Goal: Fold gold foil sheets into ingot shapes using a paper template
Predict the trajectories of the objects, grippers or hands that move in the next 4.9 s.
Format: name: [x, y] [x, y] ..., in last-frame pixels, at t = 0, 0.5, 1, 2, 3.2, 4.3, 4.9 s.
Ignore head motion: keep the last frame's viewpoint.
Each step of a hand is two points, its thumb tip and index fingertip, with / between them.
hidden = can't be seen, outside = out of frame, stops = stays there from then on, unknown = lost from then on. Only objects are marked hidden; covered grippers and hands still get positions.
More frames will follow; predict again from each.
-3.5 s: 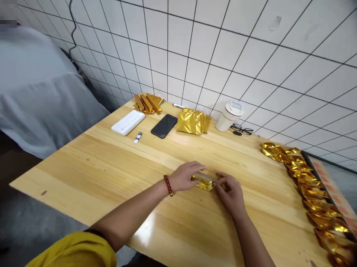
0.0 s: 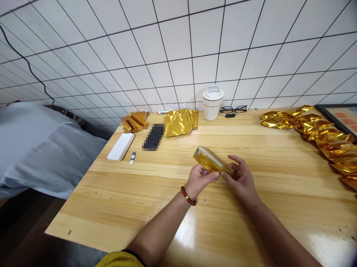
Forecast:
gold foil sheet: [212, 162] [215, 161] [226, 180] [225, 178] [221, 193] [206, 165] [212, 164]
left hand: [220, 173]/[217, 171] [221, 174]/[216, 170] [225, 186]/[219, 183] [218, 176]/[219, 170] [223, 178]/[220, 181] [196, 163]/[200, 161] [203, 166]/[204, 166]
right hand: [222, 172]/[229, 157] [222, 172]/[223, 174] [227, 170]/[227, 163] [234, 166]/[234, 162] [223, 174]/[223, 159] [216, 179]/[212, 177] [221, 174]/[225, 160]

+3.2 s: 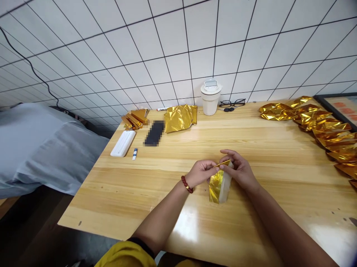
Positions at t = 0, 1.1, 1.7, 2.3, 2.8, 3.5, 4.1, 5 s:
gold foil sheet: [220, 182] [205, 157] [211, 156] [215, 162] [215, 161] [214, 164] [216, 166] [216, 167]
left hand: [221, 169]/[218, 172] [195, 155]/[199, 154] [202, 158]/[203, 158] [210, 166]/[211, 162] [207, 160]/[207, 158] [205, 163]/[206, 155] [205, 164]/[207, 158] [206, 166]/[206, 161]
right hand: [221, 165]/[221, 151] [215, 171]/[211, 168] [219, 165]/[224, 152] [226, 162]/[229, 155] [225, 163]/[231, 159] [226, 164]/[223, 157] [227, 165]/[224, 159] [228, 166]/[228, 164]

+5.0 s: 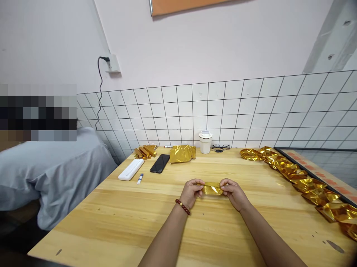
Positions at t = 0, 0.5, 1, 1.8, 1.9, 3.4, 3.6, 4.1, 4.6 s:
gold foil sheet: [213, 189] [211, 190] [208, 190] [209, 205] [208, 206] [206, 213] [206, 214] [208, 213] [211, 212]
left hand: [204, 187]/[204, 184] [202, 180]/[201, 186] [201, 178]/[200, 181] [204, 198]/[203, 200] [202, 195]/[202, 201] [214, 219]/[210, 210] [212, 214]/[209, 208] [202, 207]/[204, 205] [198, 205]/[199, 206]
right hand: [221, 188]/[222, 186] [220, 186]/[220, 186] [216, 185]/[215, 177] [221, 210]/[218, 204] [220, 211]/[217, 205] [220, 213]/[215, 210] [219, 214]/[216, 212] [220, 209]/[220, 208] [225, 206]/[224, 203]

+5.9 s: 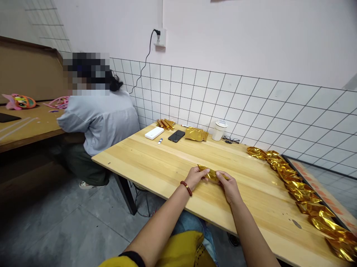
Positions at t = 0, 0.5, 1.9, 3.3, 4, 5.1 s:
left hand: [211, 170]/[211, 172] [208, 167]/[207, 169] [202, 167]/[203, 163] [204, 166]/[202, 161] [204, 172]/[203, 161] [207, 165]/[208, 162]

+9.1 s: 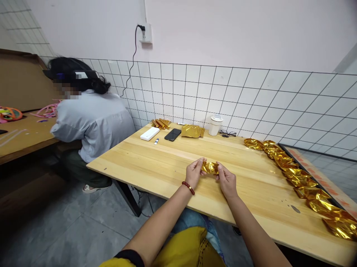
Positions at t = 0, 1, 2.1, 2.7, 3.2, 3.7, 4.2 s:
gold foil sheet: [210, 168] [212, 168] [217, 168] [205, 167] [212, 186] [215, 165] [211, 167]
left hand: [203, 160]/[205, 158] [209, 164]/[205, 159] [209, 163]/[211, 160] [199, 159]/[200, 158] [211, 166]/[213, 164] [211, 165]/[210, 162] [205, 161]/[206, 160]
right hand: [219, 167]/[216, 162] [217, 166]/[216, 167] [227, 163]/[220, 161] [220, 165]/[214, 171] [211, 170]/[212, 172] [222, 163]/[225, 166] [217, 165]/[214, 169]

